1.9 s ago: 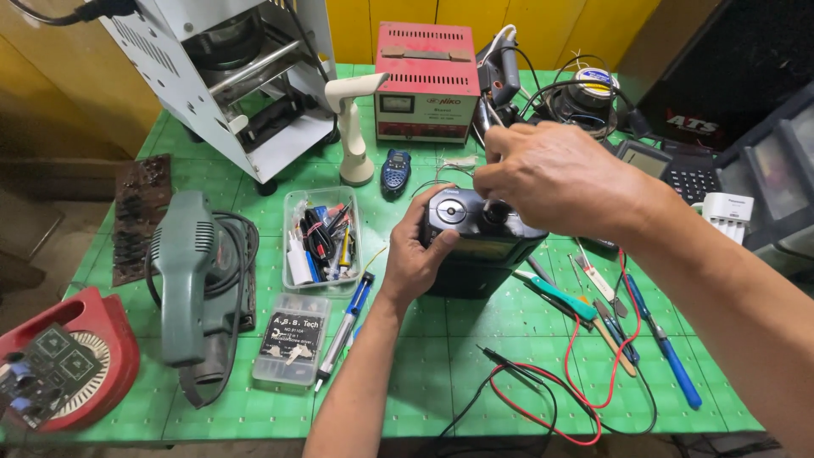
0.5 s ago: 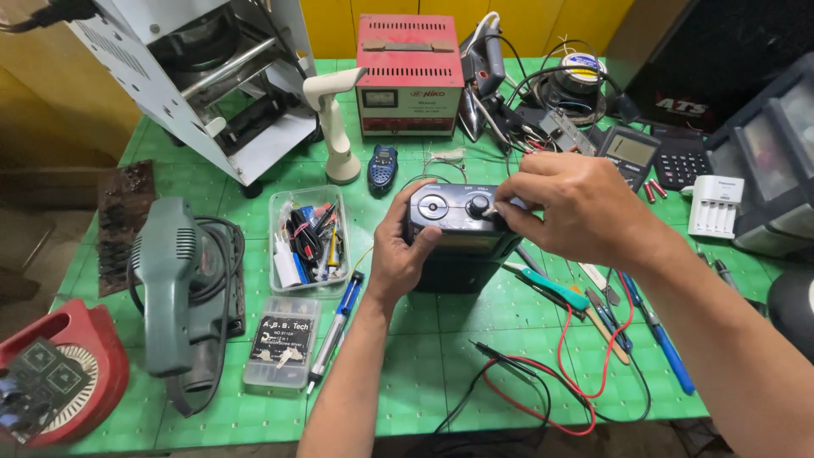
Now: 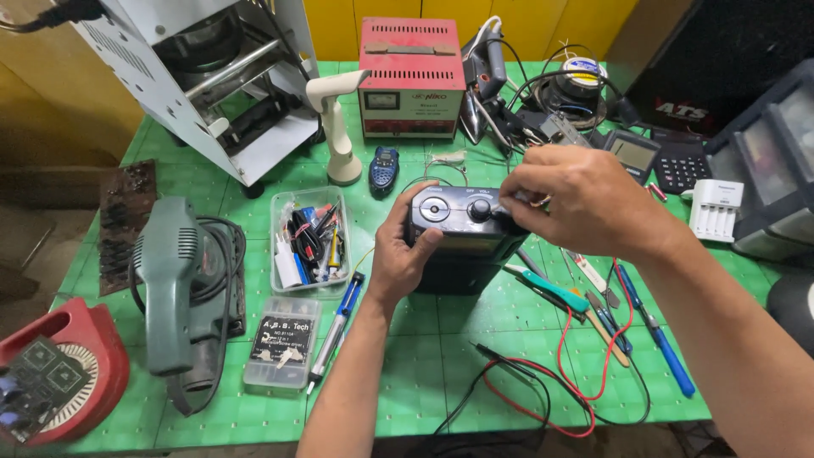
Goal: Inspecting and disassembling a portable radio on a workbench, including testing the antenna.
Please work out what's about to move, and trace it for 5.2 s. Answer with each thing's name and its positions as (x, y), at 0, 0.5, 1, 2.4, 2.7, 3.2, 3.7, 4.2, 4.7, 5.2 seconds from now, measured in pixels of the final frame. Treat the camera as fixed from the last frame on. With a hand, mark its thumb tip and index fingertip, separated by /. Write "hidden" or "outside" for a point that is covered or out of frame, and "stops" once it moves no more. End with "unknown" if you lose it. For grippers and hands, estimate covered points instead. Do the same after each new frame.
black portable radio: (466, 238) (470, 238) (469, 237) (469, 239) (465, 239) (463, 239) (451, 239) (449, 252) (439, 246) (434, 244)
white cotton swab: (501, 209) (512, 189) (546, 174) (512, 184) hidden hidden hidden (547, 244) (499, 237) (488, 242)
left hand: (438, 230)/(435, 186) (441, 231)/(434, 180) (442, 233)/(433, 183) (440, 237)/(434, 186) (444, 235)/(436, 184) (438, 236)/(432, 182) (401, 236)/(420, 213) (381, 206)/(415, 193) (361, 204)/(407, 197) (359, 208)/(404, 199)
right hand: (505, 201)/(508, 198) (519, 187)/(525, 181) (550, 173)/(552, 171) (503, 251)/(513, 188) (478, 281)/(488, 241) (479, 285)/(488, 262) (475, 282)/(488, 258) (460, 279)/(485, 244) (460, 291)/(493, 252) (456, 293)/(488, 256)

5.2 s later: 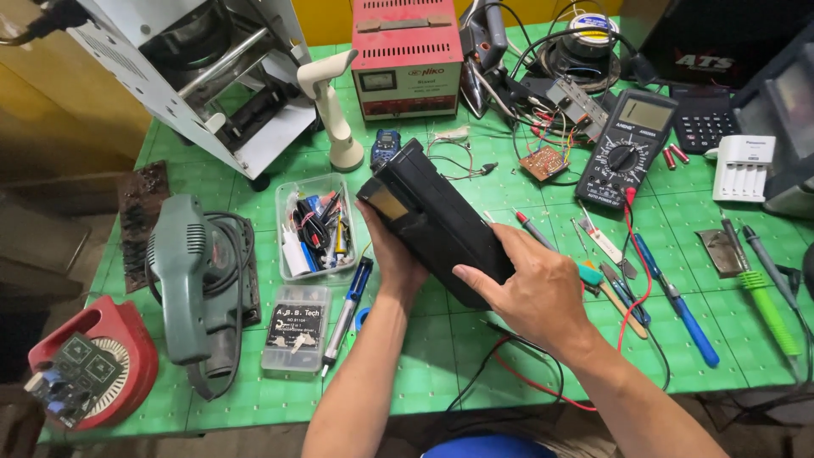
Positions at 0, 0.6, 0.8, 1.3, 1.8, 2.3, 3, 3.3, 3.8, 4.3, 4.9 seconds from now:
black portable radio: (435, 223) (435, 220) (442, 221) (471, 216) (493, 219) (489, 226) (471, 248) (462, 258) (449, 263) (450, 262) (457, 249)
white cotton swab: (490, 218) (491, 215) (499, 214) (520, 217) (528, 221) (522, 231) (501, 267) (504, 275) (561, 242) (535, 276) (497, 325)
teal and white toothbrush: (586, 274) (586, 274) (586, 274) (586, 274) (586, 274) (586, 274) (586, 274) (586, 274) (547, 256) (572, 236) (590, 247)
gray screwdriver with red cap: (537, 234) (537, 234) (537, 234) (537, 234) (537, 234) (537, 234) (537, 234) (537, 234) (538, 234) (576, 227) (574, 222)
red and black multimeter test leads: (537, 366) (537, 366) (537, 366) (537, 366) (537, 366) (537, 366) (537, 366) (537, 366) (537, 366) (537, 366) (570, 365)
left hand: (356, 192)/(403, 179) (357, 193)/(416, 184) (361, 188)/(417, 178) (392, 192)/(427, 197) (384, 185)/(436, 197) (415, 193)/(436, 201) (406, 233)/(414, 232) (400, 244)/(406, 231) (384, 254)/(394, 233) (385, 253)/(398, 230) (393, 235)/(405, 221)
right hand: (459, 271)/(490, 232) (461, 271)/(489, 231) (470, 265)/(496, 228) (491, 262)/(513, 230) (512, 261)/(523, 232) (508, 269)/(518, 240) (500, 293)/(499, 275) (498, 305)/(500, 283) (555, 270)/(555, 257) (581, 269)/(596, 261) (491, 365)/(496, 335)

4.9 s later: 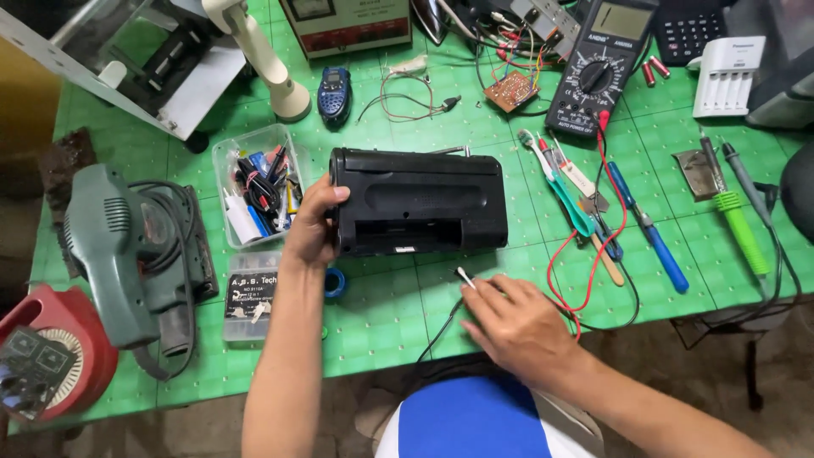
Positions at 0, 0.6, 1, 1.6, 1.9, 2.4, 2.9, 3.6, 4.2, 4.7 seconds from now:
white cotton swab: (466, 277) (536, 252) (559, 224) (545, 191) (563, 214) stops
red and black multimeter test leads: (541, 312) (604, 289) (593, 271) (573, 288) stops
left hand: (345, 192)/(359, 175) (342, 197)/(360, 176) (341, 202)/(358, 176) (342, 209)/(361, 178) (350, 217)/(364, 172) (353, 221)/(367, 168) stops
right hand: (460, 319)/(464, 288) (559, 280)/(541, 258) (555, 253)/(557, 235) (535, 192)/(542, 173) (474, 126)/(480, 149) (459, 144)/(450, 147) (457, 157)/(448, 156) (457, 160)/(451, 155) (459, 161)/(448, 155) (448, 161)/(436, 156)

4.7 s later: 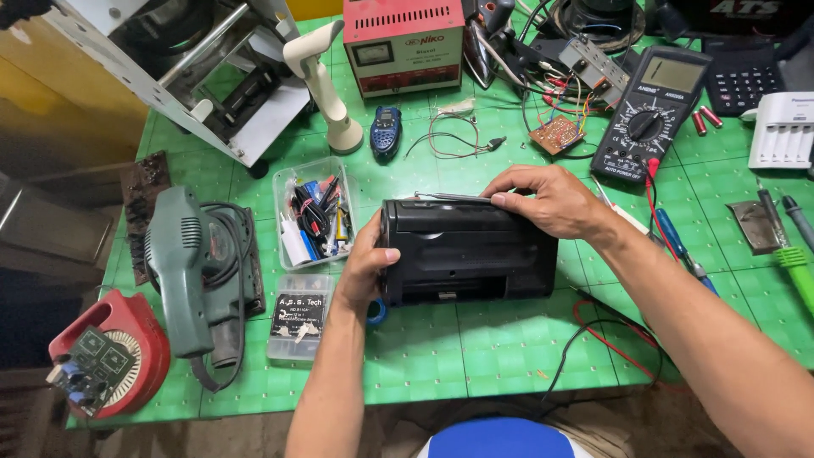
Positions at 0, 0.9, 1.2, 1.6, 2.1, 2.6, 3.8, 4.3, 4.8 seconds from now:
black portable radio: (468, 249) (467, 248) (467, 249) (469, 250) (466, 248) (475, 245) (491, 225) (493, 232) (494, 232)
left hand: (402, 254)/(417, 203) (401, 253)/(415, 207) (401, 253)/(414, 207) (400, 252)/(415, 204) (400, 252)/(417, 202) (408, 256)/(416, 197) (423, 248)/(415, 196) (427, 260)/(410, 200) (427, 267)/(410, 210)
right hand: (492, 199)/(481, 193) (494, 195)/(466, 194) (497, 197)/(466, 198) (524, 177)/(493, 164) (539, 226)/(520, 194) (544, 239)/(530, 172) (555, 240)/(556, 166) (555, 253)/(559, 177) (566, 251)/(561, 190)

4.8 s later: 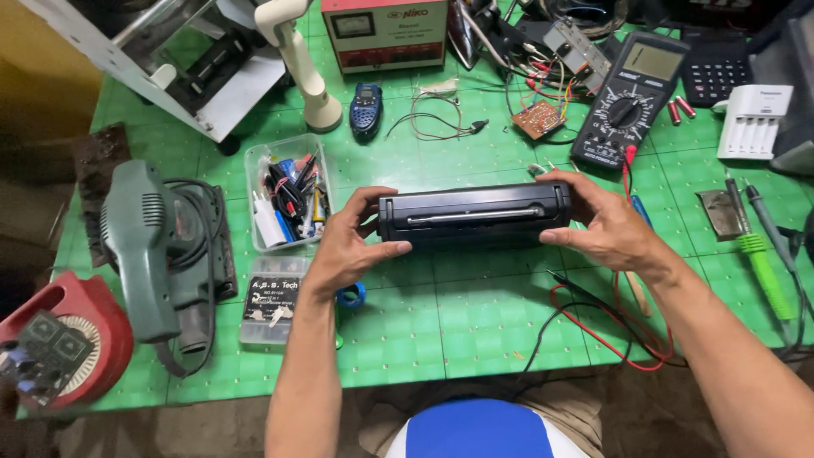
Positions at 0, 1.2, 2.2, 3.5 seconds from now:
black portable radio: (474, 218) (467, 213) (473, 216) (458, 218)
left hand: (406, 253)/(389, 193) (431, 233)/(426, 197) (439, 230)/(440, 198) (538, 193)/(528, 193)
right hand: (544, 237)/(542, 177) (502, 210)/(499, 216) (536, 167)/(527, 156) (541, 177)/(542, 159)

